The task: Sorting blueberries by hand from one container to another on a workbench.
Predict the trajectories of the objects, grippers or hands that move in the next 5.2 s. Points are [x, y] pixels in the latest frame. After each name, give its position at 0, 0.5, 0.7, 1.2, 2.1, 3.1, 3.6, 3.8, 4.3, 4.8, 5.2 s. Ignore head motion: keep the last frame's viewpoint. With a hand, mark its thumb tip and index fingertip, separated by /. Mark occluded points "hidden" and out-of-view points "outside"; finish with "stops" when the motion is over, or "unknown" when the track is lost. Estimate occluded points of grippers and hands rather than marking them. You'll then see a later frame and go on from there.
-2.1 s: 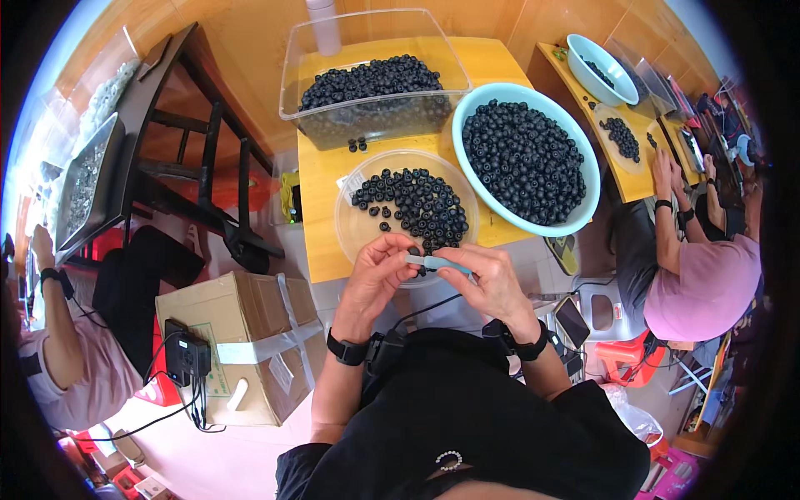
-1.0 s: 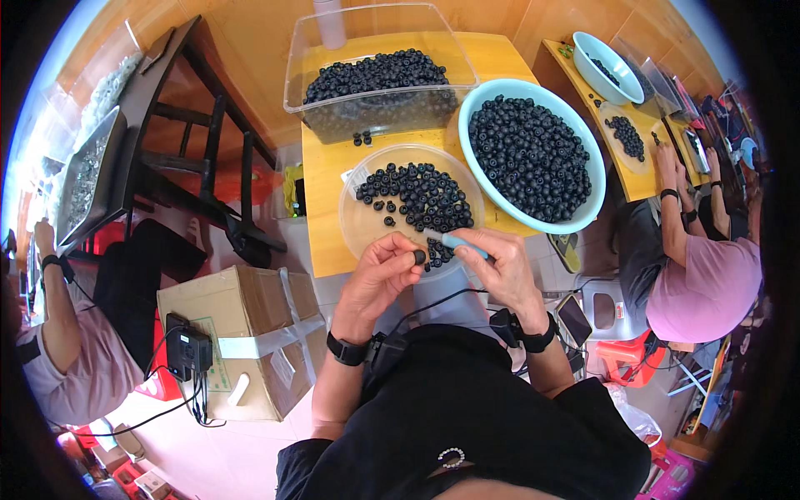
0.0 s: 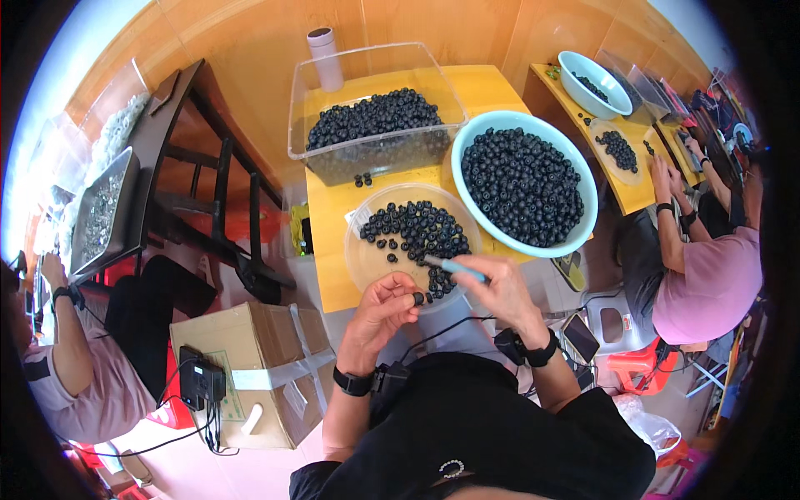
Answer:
light blue utility knife: [455, 267] [503, 231] [565, 197] [533, 221] [477, 272] [446, 286] [442, 273] [467, 262] [449, 292] [527, 204] [527, 219]
small dark berry-like bead: hidden hidden hidden hidden [412, 270] [422, 277] [412, 288] [410, 288] hidden hidden hidden
left hand: [409, 301]/[408, 284] [422, 286]/[420, 273] [405, 271]/[403, 263] [410, 267]/[408, 251] [402, 270]/[407, 258] [410, 278]/[414, 272] [402, 286]/[404, 279] [399, 289]/[402, 279] [427, 291]/[430, 276] [404, 275]/[403, 263] [416, 261]/[418, 251]
right hand: [459, 275]/[459, 262] [496, 242]/[499, 222] [553, 203]/[562, 184] [532, 225]/[535, 217] [470, 278]/[470, 259] [444, 294]/[446, 280] [442, 289]/[443, 275] [465, 271]/[468, 260] [443, 300]/[441, 280] [518, 211]/[522, 197] [520, 227]/[522, 220]

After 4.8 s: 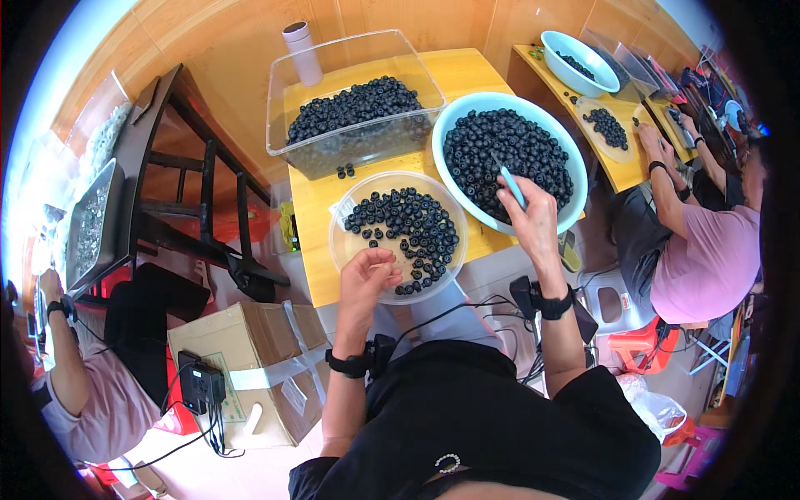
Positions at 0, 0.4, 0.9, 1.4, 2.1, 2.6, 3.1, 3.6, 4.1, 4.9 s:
light blue utility knife: [511, 185] [512, 200] [513, 205] [428, 273] [464, 235] [424, 281] [487, 166] [486, 233] [441, 265] [429, 272]
small dark berry-like bead: hidden hidden hidden [402, 261] [404, 288] hidden hidden hidden hidden hidden
left hand: [390, 264]/[388, 252] [403, 249]/[404, 240] [403, 256]/[399, 250] [390, 263]/[397, 251] [394, 290]/[398, 277] [406, 281]/[407, 265] [397, 257]/[394, 247] [411, 265]/[406, 255] [393, 260]/[399, 250] [394, 266]/[401, 255]
right hand: [502, 193]/[506, 178] [506, 209]/[507, 202] [505, 211]/[508, 200] [432, 282]/[430, 264] [464, 240]/[462, 227] [423, 292]/[420, 277] [481, 175]/[488, 161] [481, 239]/[482, 228] [441, 272]/[440, 255] [435, 282]/[435, 265]

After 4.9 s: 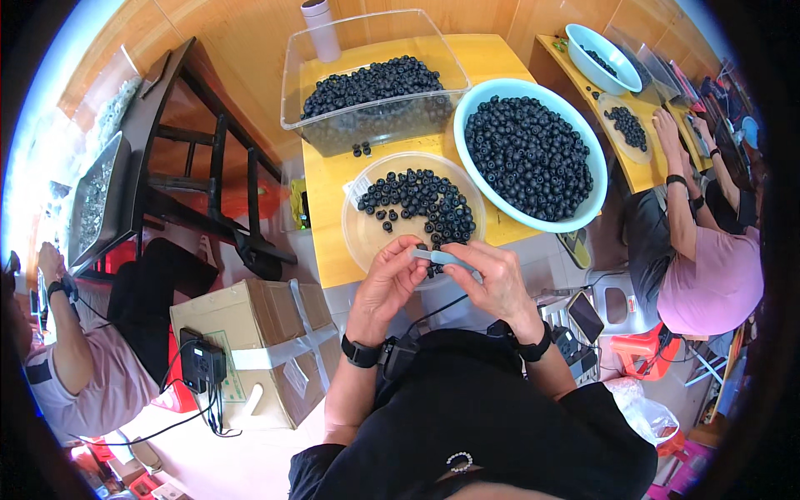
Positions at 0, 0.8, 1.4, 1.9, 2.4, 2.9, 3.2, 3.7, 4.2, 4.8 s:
light blue utility knife: [444, 259] [441, 260] [439, 266] [451, 257] [438, 263] [503, 194] [549, 163] [549, 197] [449, 261] [443, 261]
left hand: [408, 250]/[415, 239] [408, 251]/[415, 242] [403, 257]/[412, 249] [405, 260]/[412, 251] [421, 280]/[426, 261] [408, 256]/[409, 247] [413, 252]/[411, 241] [433, 263]/[431, 252] [406, 247]/[410, 238] [407, 252]/[411, 244]
right hand: [449, 270]/[450, 252] [446, 271]/[447, 252] [446, 273]/[444, 253] [450, 263]/[448, 247] [427, 283]/[424, 270] [484, 210]/[483, 195] [524, 174]/[524, 159] [521, 199]/[519, 192] [449, 268]/[448, 251] [448, 269]/[447, 252]

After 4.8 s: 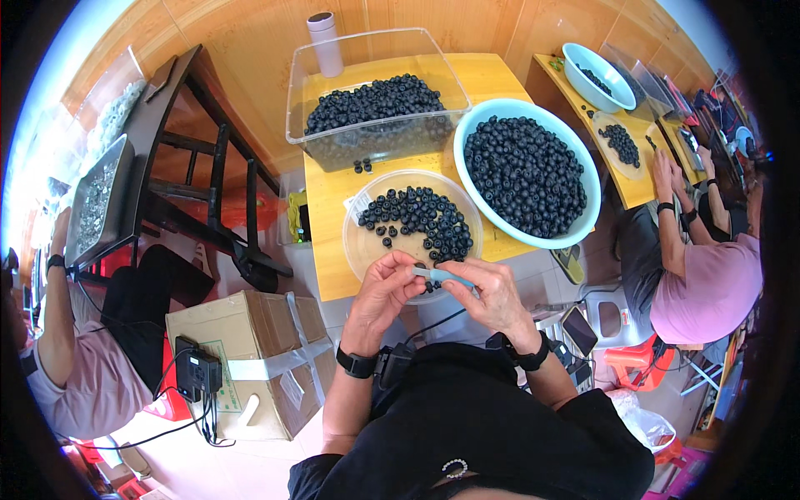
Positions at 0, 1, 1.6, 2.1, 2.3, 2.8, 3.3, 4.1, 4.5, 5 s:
light blue utility knife: [442, 276] [446, 283] [565, 179] [557, 215] [558, 218] [559, 218] [557, 220] [551, 220] [495, 237] [452, 268]
small dark berry-like bead: [420, 266] [431, 299] hidden hidden hidden hidden hidden hidden hidden hidden
small dark berry-like bead: hidden hidden hidden hidden hidden hidden hidden [370, 256] [396, 259] [427, 255]
left hand: [407, 267]/[411, 259] [426, 298]/[420, 285] [418, 265]/[413, 253] [414, 259]/[411, 252] [406, 244]/[404, 226] [389, 253]/[395, 238] [393, 247]/[392, 240] [361, 258]/[365, 243] [385, 263]/[389, 249] [415, 256]/[420, 245]
right hand: [446, 284]/[446, 267] [435, 298]/[431, 292] [532, 195]/[541, 164] [532, 214]/[530, 206] [532, 214]/[530, 207] [533, 213]/[531, 206] [532, 217]/[529, 208] [527, 216]/[525, 210] [490, 248]/[486, 232] [454, 280]/[451, 259]

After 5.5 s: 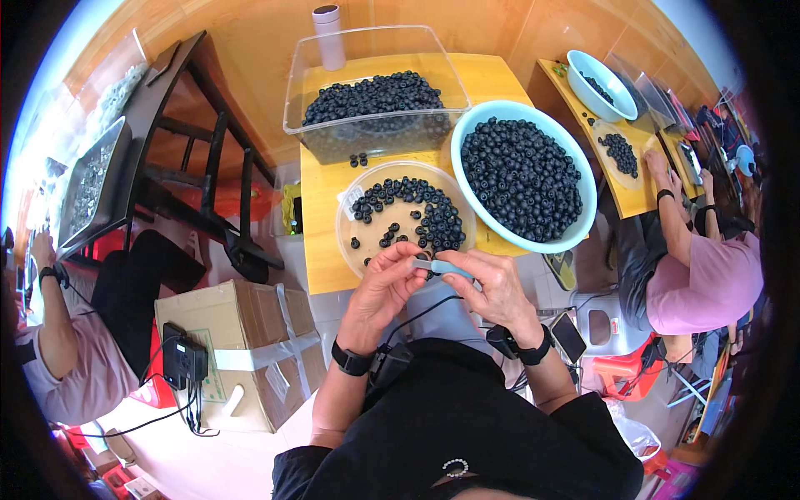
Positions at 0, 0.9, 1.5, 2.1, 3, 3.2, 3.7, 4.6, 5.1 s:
light blue utility knife: [445, 269] [442, 273] [429, 270] [437, 280] [524, 203] [523, 199] [523, 200] [442, 273] [443, 272]
small dark berry-like bead: [421, 257] [416, 261] [402, 260] hidden hidden hidden hidden hidden hidden
small dark berry-like bead: hidden hidden hidden hidden hidden hidden [391, 239] [420, 258] [422, 261]
left hand: [408, 260]/[414, 248] [404, 261]/[409, 250] [392, 263]/[397, 253] [414, 279]/[415, 262] [386, 258]/[380, 246] [391, 257]/[385, 245] [390, 246]/[391, 234] [410, 262]/[415, 244] [412, 265]/[412, 255]
right hand: [446, 279]/[446, 258] [445, 283]/[443, 262] [434, 279]/[429, 260] [427, 294]/[426, 271] [520, 211]/[526, 200] [519, 212]/[525, 202] [521, 212]/[526, 205] [444, 282]/[445, 265] [445, 282]/[448, 265]

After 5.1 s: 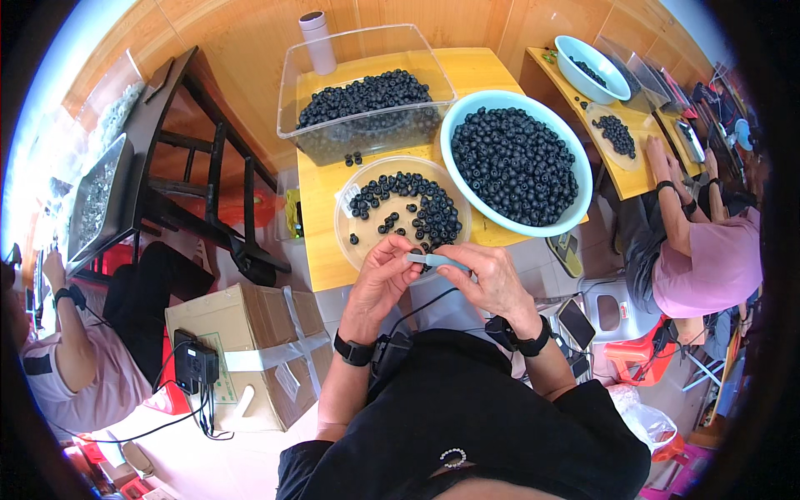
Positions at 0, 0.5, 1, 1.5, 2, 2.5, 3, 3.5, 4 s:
light blue utility knife: [438, 261] [436, 260] [451, 257] [535, 175] [526, 191] [522, 192] [480, 233] [432, 250] [432, 252]
small dark berry-like bead: [416, 251] [412, 254] [422, 269] hidden hidden hidden hidden hidden hidden
left hand: [406, 256]/[406, 246] [401, 256]/[402, 249] [413, 267]/[414, 251] [367, 235]/[371, 229] [396, 242]/[390, 235] [402, 241]/[396, 234] [393, 238]/[398, 224] [401, 242]/[407, 230] [400, 244]/[404, 238]
right hand: [440, 271]/[442, 254] [442, 267]/[440, 252] [442, 274]/[440, 253] [528, 184]/[539, 161] [525, 203]/[531, 190] [522, 205]/[527, 198] [478, 235]/[477, 215] [439, 262]/[435, 240] [440, 262]/[435, 242]

